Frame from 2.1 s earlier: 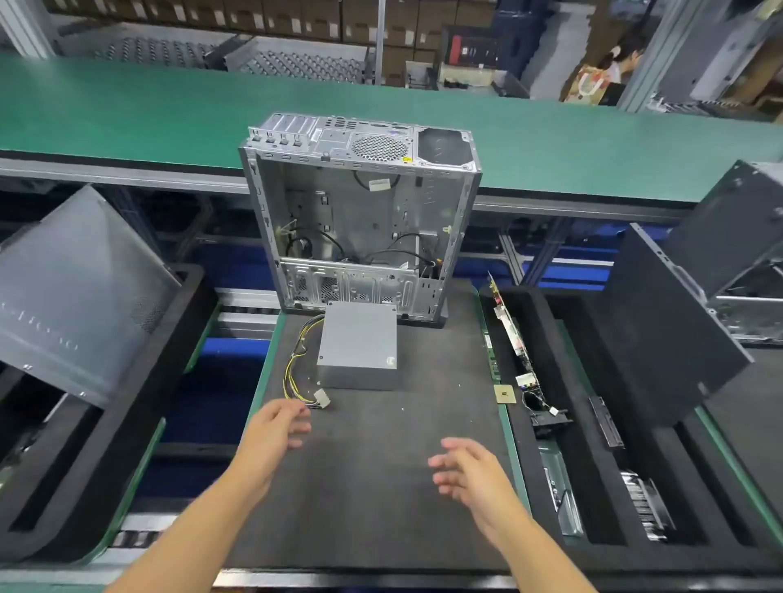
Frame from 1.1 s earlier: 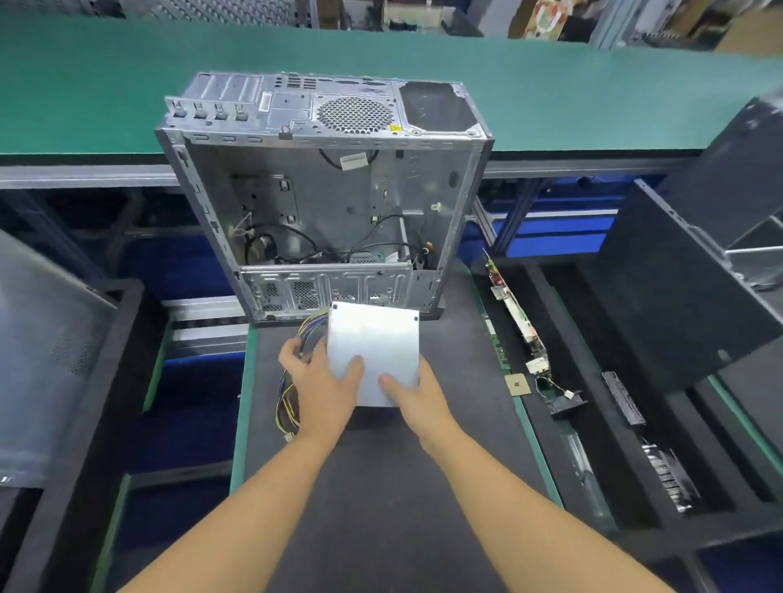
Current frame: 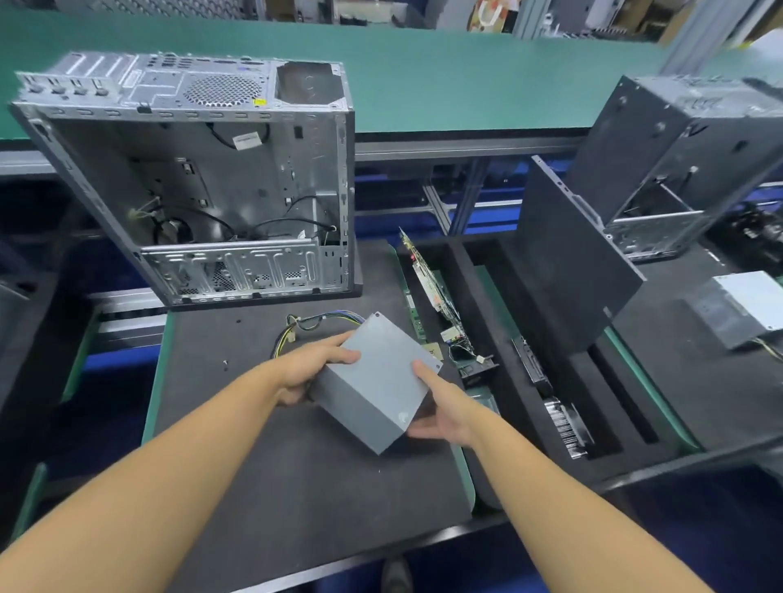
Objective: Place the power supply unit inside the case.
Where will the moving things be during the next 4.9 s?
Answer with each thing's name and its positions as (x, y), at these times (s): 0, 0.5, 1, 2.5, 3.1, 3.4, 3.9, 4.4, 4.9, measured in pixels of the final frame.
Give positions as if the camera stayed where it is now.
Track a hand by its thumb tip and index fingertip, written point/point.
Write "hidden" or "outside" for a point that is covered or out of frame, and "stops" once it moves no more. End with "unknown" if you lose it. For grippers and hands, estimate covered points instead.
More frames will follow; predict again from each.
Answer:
grey power supply unit: (377, 381) (379, 354) (467, 399) (498, 245) (490, 250) (501, 252) (496, 263) stops
green motherboard: (434, 293) (434, 293) (434, 293) (434, 293) (434, 293) (434, 293) (434, 293) (421, 265) (417, 261)
left hand: (361, 358)/(368, 340) (342, 329)/(344, 346) (439, 371)/(459, 336) (470, 215)/(469, 202) (471, 216)/(471, 191) (497, 235)/(504, 201) (513, 324)/(503, 296) (419, 316)/(438, 318) (368, 323)/(387, 324)
right hand: (409, 364)/(403, 385) (445, 323)/(424, 325) (493, 365)/(487, 366) (483, 242)/(516, 230) (477, 251)/(513, 242) (501, 256)/(514, 241) (524, 282)/(518, 275) (412, 260)/(422, 268) (418, 261)/(424, 257)

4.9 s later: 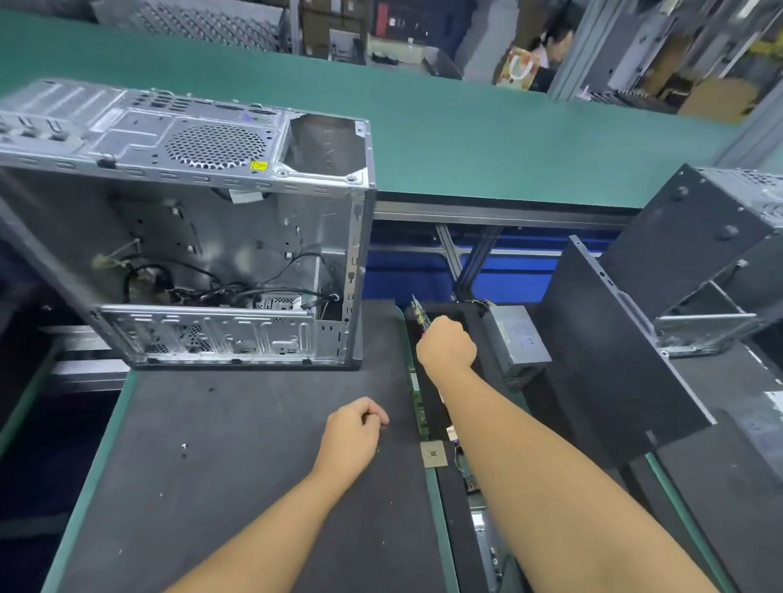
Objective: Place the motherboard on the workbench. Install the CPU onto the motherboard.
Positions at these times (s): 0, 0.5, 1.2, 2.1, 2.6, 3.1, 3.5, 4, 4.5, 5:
green motherboard: (428, 336) (473, 354) (354, 483) (279, 549) stops
square CPU chip: (433, 454) (433, 454) (433, 454) (433, 454) (433, 454) (433, 454) (433, 454) (429, 453) (373, 452) (261, 553)
left hand: (364, 419)/(386, 425) (359, 421)/(376, 422) (253, 496)/(258, 490) (169, 554)/(169, 579) (170, 548)/(185, 528) (220, 546)/(237, 519) (305, 520)/(312, 507) (354, 483)/(361, 474) (334, 485)/(333, 459) outside/(271, 517)
right hand: (430, 341)/(438, 336) (499, 319)/(497, 322) (431, 444)/(442, 456) (384, 508)/(381, 536) (379, 504)/(377, 523) (297, 556)/(299, 545) (370, 513)/(362, 511) (439, 462)/(431, 429) (372, 471)/(376, 450) (254, 561)/(238, 532)

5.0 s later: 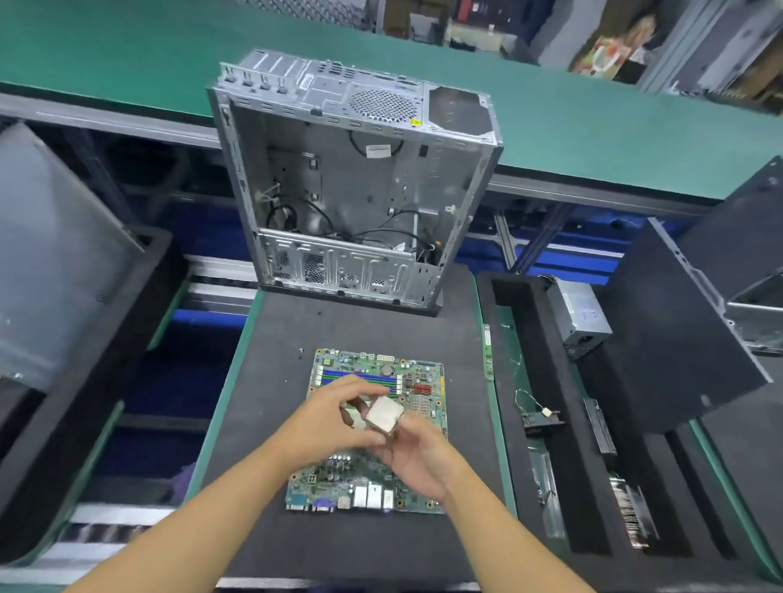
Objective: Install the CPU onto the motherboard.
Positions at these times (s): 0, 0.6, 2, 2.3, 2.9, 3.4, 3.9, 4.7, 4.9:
square CPU chip: (384, 413) (360, 420) (385, 413) (399, 418) (401, 404) (356, 437) (353, 421) stops
left hand: (385, 439)/(391, 391) (363, 445)/(374, 395) (353, 446)/(352, 396) (377, 445)/(382, 411) (384, 403)/(375, 403) (350, 380)/(354, 385) (338, 399)/(344, 399) (345, 425)/(345, 412) (344, 426)/(345, 412)
right hand: (383, 413)/(362, 401) (364, 431)/(349, 412) (379, 425)/(384, 401) (395, 432)/(399, 407) (394, 415)/(401, 393) (351, 447)/(355, 417) (349, 436)/(352, 402) stops

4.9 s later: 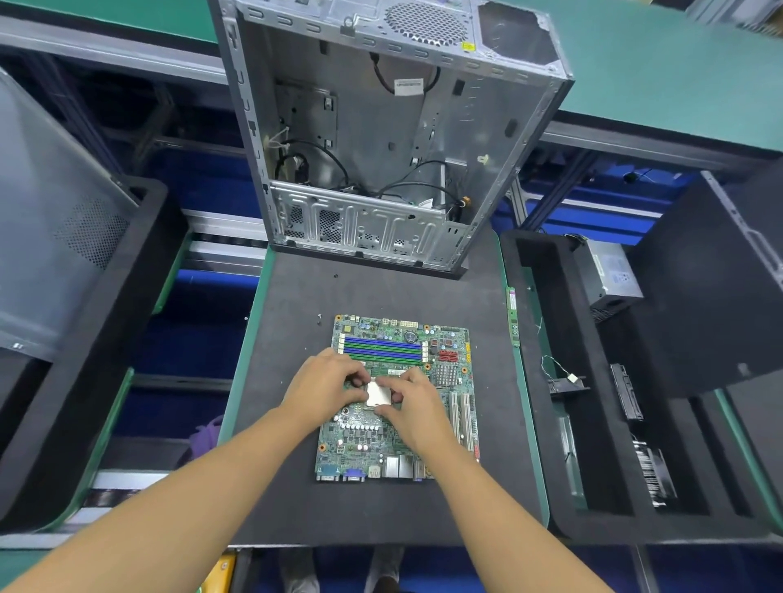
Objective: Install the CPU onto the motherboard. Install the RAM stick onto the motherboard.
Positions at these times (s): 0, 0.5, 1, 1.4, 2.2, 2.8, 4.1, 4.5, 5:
green RAM stick: (513, 317) (513, 317) (513, 317) (513, 317) (513, 317) (513, 317) (521, 312) (514, 310) (483, 291)
left hand: (370, 395)/(370, 381) (368, 389)/(372, 381) (382, 398)/(380, 377) (376, 407)/(371, 401) (378, 396)/(365, 402) (376, 402)/(373, 400) (477, 349)/(484, 357) (464, 347)/(472, 351) (346, 320)/(345, 324)
right hand: (375, 407)/(376, 374) (376, 400)/(377, 372) (379, 405)/(376, 383) (404, 374)/(398, 388) (394, 409)/(403, 422) (389, 413)/(403, 424) (523, 334)/(521, 341) (518, 338)/(513, 339) (486, 321)/(486, 315)

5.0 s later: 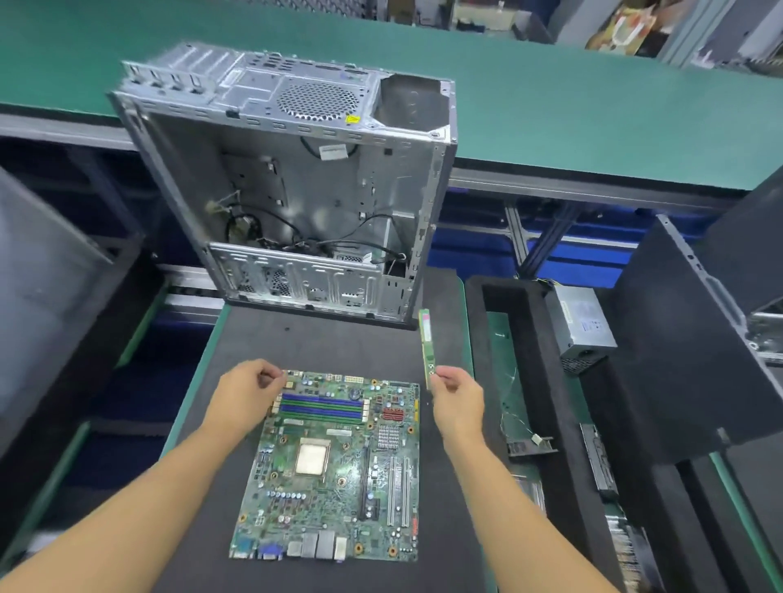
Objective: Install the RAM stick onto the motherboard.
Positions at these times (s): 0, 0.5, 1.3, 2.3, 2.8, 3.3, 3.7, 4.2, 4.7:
green RAM stick: (427, 346) (358, 368) (350, 373) (309, 382) (313, 386) (309, 388) (311, 393) (318, 393) (317, 395)
right hand: (434, 378)/(432, 372) (380, 390)/(381, 387) (372, 393)/(378, 389) (344, 382)/(342, 381) (343, 390)/(343, 387) (344, 392)/(342, 390) (347, 395)/(346, 394) (369, 392)/(359, 391) (367, 398)/(358, 398)

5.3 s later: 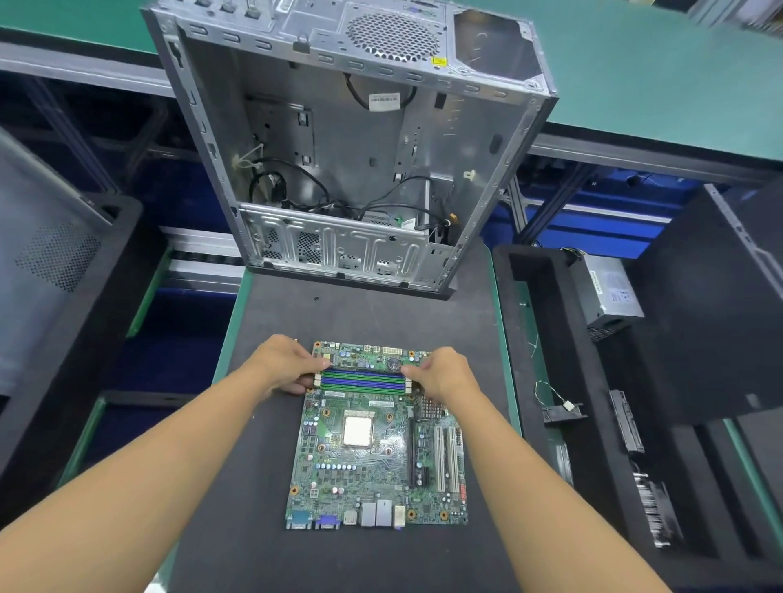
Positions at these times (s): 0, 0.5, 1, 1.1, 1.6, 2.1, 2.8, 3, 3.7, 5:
left hand: (329, 365)/(317, 371) (331, 361)/(312, 371) (330, 363)/(312, 374) (331, 366)/(311, 371) (355, 367)/(316, 373) (350, 365)/(315, 377) (350, 365)/(312, 365) (347, 361)/(311, 364) (336, 356)/(307, 374) (298, 419)/(307, 419)
right hand: (404, 366)/(423, 382) (404, 368)/(420, 383) (402, 368)/(418, 384) (398, 369)/(417, 378) (375, 370)/(413, 380) (378, 366)/(413, 376) (380, 364)/(411, 376) (385, 363)/(416, 378) (406, 374)/(412, 378) (380, 465)/(381, 460)

